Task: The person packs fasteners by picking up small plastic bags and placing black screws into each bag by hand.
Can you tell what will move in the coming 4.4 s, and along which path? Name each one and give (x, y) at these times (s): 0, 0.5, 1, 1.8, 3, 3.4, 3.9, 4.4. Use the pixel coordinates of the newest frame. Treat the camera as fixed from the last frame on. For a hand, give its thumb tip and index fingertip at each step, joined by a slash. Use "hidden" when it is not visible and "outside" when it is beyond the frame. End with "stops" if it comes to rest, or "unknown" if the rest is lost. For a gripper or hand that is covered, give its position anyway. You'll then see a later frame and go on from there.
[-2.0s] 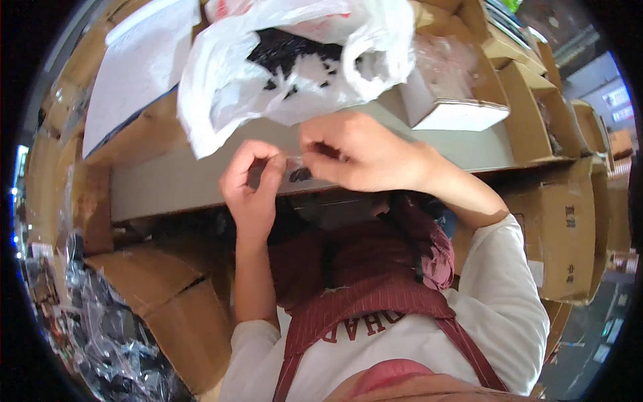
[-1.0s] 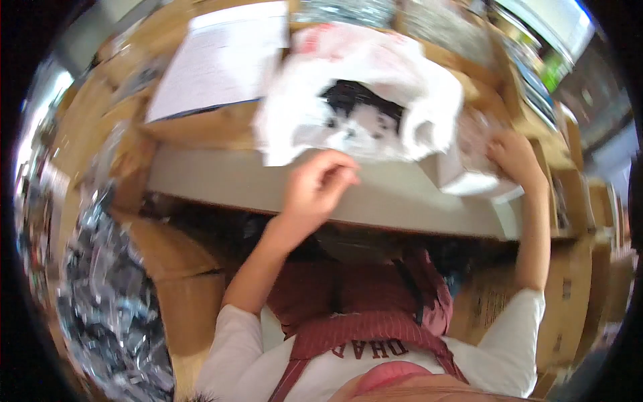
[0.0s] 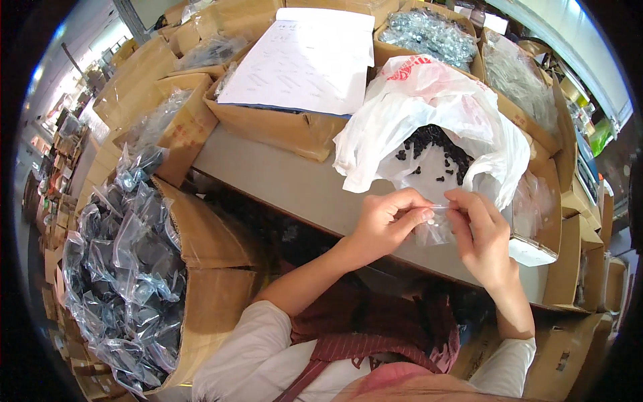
small clear plastic bag: (434, 223) (423, 191) (424, 221) (424, 220) (416, 209) (419, 212) (420, 214) (421, 206)
left hand: (427, 211)/(432, 208) (404, 182)/(420, 178) (420, 206)/(427, 202) (423, 207)/(415, 210) (426, 218)/(416, 209) stops
right hand: (457, 212)/(452, 197) (569, 192)/(570, 176) (489, 228)/(472, 207) (449, 203)/(442, 173) (450, 183)/(454, 168) (446, 192)/(440, 170) (450, 191)/(440, 181) (442, 194)/(437, 183)

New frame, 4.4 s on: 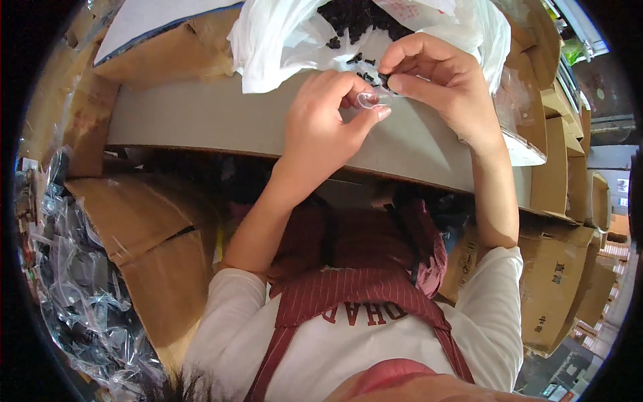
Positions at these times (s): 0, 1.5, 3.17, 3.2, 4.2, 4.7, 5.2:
small clear plastic bag: (371, 99) (374, 100) (372, 101) (372, 101) (378, 104) (378, 116) (382, 127)
left hand: (382, 110)/(366, 101) (381, 110)/(371, 93) (380, 113)/(368, 98) (380, 112)/(367, 98) (383, 113)/(376, 90) (367, 101)/(365, 101) (366, 109)/(367, 111)
right hand: (396, 81)/(387, 67) (413, 88)/(401, 71) (398, 61)/(395, 54) (397, 61)/(394, 53) (407, 99)/(408, 92) (388, 105)/(387, 92) (401, 139)/(406, 129)

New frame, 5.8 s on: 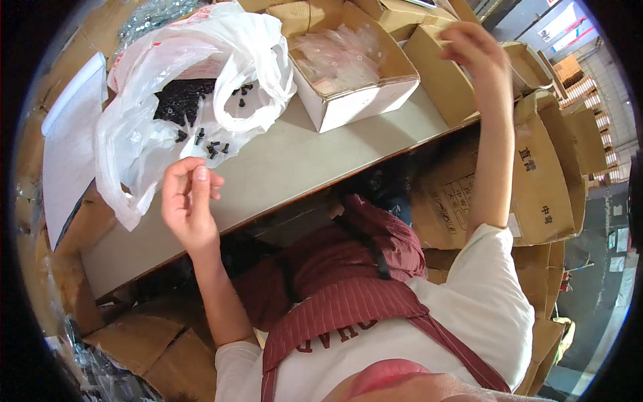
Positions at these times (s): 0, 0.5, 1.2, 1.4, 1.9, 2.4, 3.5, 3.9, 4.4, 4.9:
small clear plastic bag: hidden (358, 44) (217, 153) (200, 161) (198, 175) (232, 190) (219, 164) (219, 169) (226, 172) (222, 180)
left hand: (201, 169)/(201, 161) (217, 165)/(219, 164) (222, 171)/(214, 146) (182, 174)/(186, 161) (185, 170)/(188, 157) (217, 167)/(212, 178) (232, 167)/(215, 163) (233, 171)/(219, 168) (240, 168)/(221, 165) (239, 168)/(225, 168)
right hand: (456, 34)/(447, 31) (370, 44)/(371, 43) (236, 158)/(228, 156) (225, 148)/(217, 146) (228, 138)/(216, 133) (233, 127)/(234, 122) (241, 140)/(235, 135) (220, 135)/(216, 129) (222, 145)/(199, 139) (211, 133)/(219, 120)

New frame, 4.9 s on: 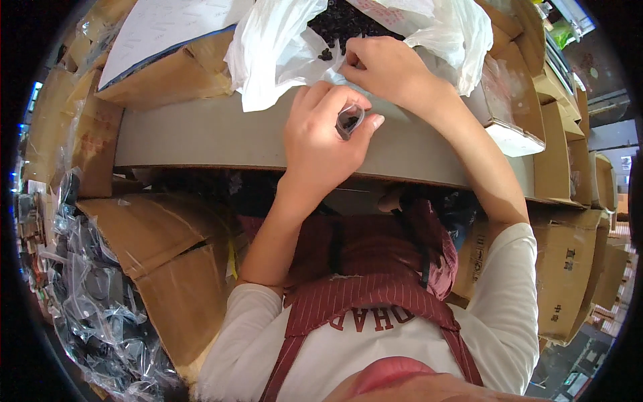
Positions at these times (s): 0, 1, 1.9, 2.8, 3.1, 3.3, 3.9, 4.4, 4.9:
small clear plastic bag: (350, 120) (354, 119) (350, 118) (349, 121) (369, 107) (371, 117) (360, 125) (594, 136) hidden
left hand: (372, 120)/(362, 111) (373, 121)/(363, 111) (371, 114)/(362, 110) (370, 114)/(358, 96) (364, 107)/(357, 98) (355, 104)/(354, 99) (343, 105)/(344, 104) (327, 97)/(331, 90) (346, 105)/(348, 101)
right hand: (349, 71)/(359, 64) (376, 87)/(366, 73) (334, 46)/(330, 41) (376, 110)/(358, 107) (390, 100)/(391, 86) (379, 107)/(383, 94) (377, 125)/(379, 118) (606, 166)/(601, 165) (500, 80)/(508, 79)

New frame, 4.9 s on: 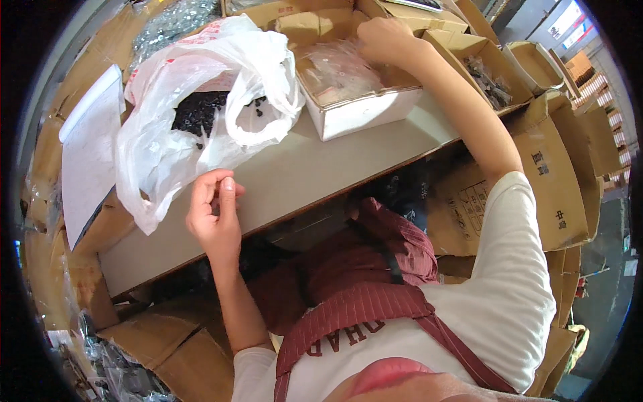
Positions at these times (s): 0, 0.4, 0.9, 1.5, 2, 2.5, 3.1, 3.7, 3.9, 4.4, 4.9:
small clear plastic bag: hidden (388, 52) (269, 181) (247, 177) (255, 183) (254, 190) (239, 185) stops
left hand: (228, 179)/(229, 173) (229, 179)/(218, 166) (268, 194)/(240, 149) (239, 172)/(238, 167) (239, 173)/(242, 166) (243, 169)/(240, 173) (263, 171)/(234, 188) (265, 171)/(237, 180) stops
right hand: (365, 53)/(375, 45) (374, 34)/(377, 26) (249, 151)/(231, 134) (231, 119)/(202, 120) (259, 99)/(242, 101) (248, 117)/(238, 114) (244, 128)/(238, 125) (245, 110)/(235, 98) (240, 119)/(239, 109) (231, 169)/(218, 162) (252, 95)/(246, 90)

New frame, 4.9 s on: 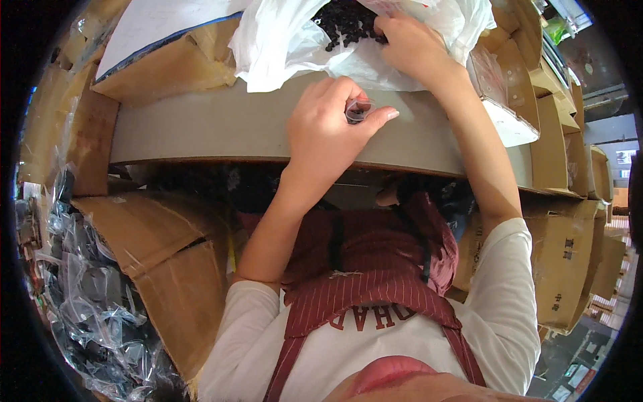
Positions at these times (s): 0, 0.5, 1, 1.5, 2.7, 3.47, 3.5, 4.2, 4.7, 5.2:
small clear plastic bag: (358, 111) (355, 111) (354, 111) (353, 111) (356, 113) (364, 114) (364, 115) (362, 119) (366, 122) (588, 116)
left hand: (388, 114)/(358, 108) (385, 110)/(353, 107) (385, 111)/(353, 108) (381, 109)/(353, 104) (380, 115)/(358, 103) (355, 99)/(353, 100) (353, 99)/(351, 102) (352, 105)/(351, 104) (346, 104)/(347, 105) (326, 87)/(328, 79)
right hand: (393, 40)/(387, 31) (391, 48)/(386, 37) (388, 51)/(388, 46) (377, 100)/(367, 88) (383, 106)/(371, 98) (377, 101)/(377, 88) (374, 103)/(375, 90) (369, 114)/(372, 102) (385, 133)/(389, 123) (588, 130)/(582, 116)

